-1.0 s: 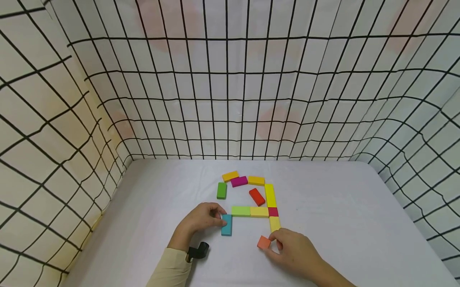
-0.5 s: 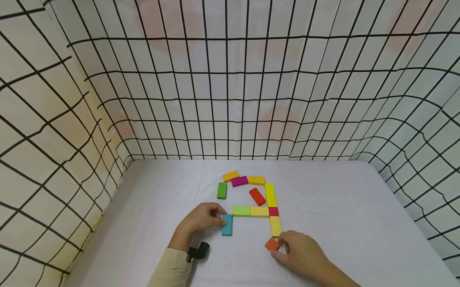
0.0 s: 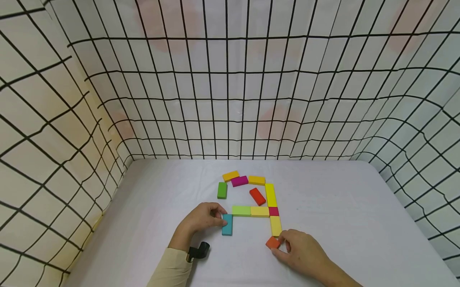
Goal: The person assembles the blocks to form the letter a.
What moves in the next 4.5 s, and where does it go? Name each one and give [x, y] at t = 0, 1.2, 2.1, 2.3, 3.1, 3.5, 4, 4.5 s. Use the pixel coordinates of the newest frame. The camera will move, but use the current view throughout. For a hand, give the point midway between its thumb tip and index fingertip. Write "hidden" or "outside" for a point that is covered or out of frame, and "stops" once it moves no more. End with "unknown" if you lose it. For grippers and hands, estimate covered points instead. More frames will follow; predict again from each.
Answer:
red rectangular block: [257, 196] [257, 196] [257, 195] [255, 194] [251, 195] [245, 205] [237, 239] [236, 248]
right hand: [277, 248] [278, 226] [261, 198] [259, 197] [256, 198] [249, 209] [243, 239] [242, 252]

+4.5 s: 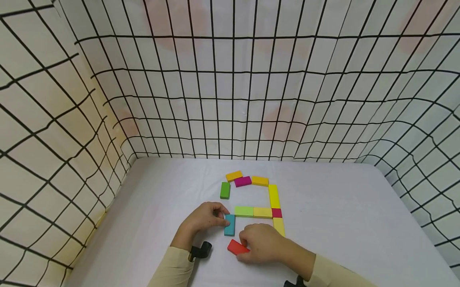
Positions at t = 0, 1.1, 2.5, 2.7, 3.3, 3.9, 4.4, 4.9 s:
golden yellow rectangular block: [234, 175] [234, 175] [232, 176] [231, 176] [232, 174] [244, 167] [246, 168] [244, 162]
right hand: [245, 253] [244, 248] [235, 176] [233, 176] [240, 171] [252, 168] [254, 169] [252, 166]

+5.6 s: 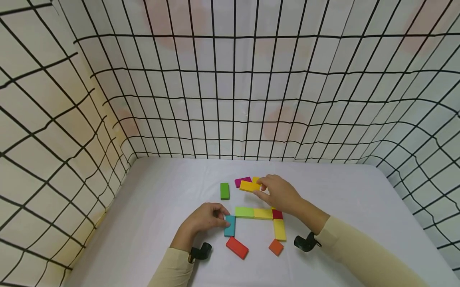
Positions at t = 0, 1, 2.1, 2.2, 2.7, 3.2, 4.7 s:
golden yellow rectangular block: [249, 187] [258, 249] [259, 254] stops
right hand: [259, 191] [267, 250] [267, 255] [266, 255] [266, 254] [265, 254] [231, 195]

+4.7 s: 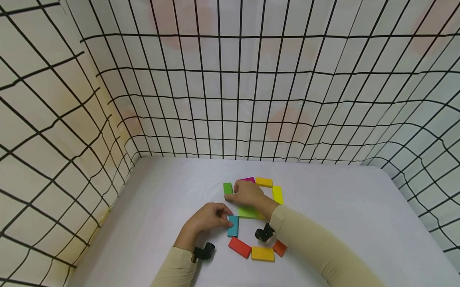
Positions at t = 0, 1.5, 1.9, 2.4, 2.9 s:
green rectangular block: [228, 190] [241, 198] [258, 213] [291, 237] [302, 263]
right hand: [234, 195] [250, 202] [267, 219] [299, 243] [311, 268]

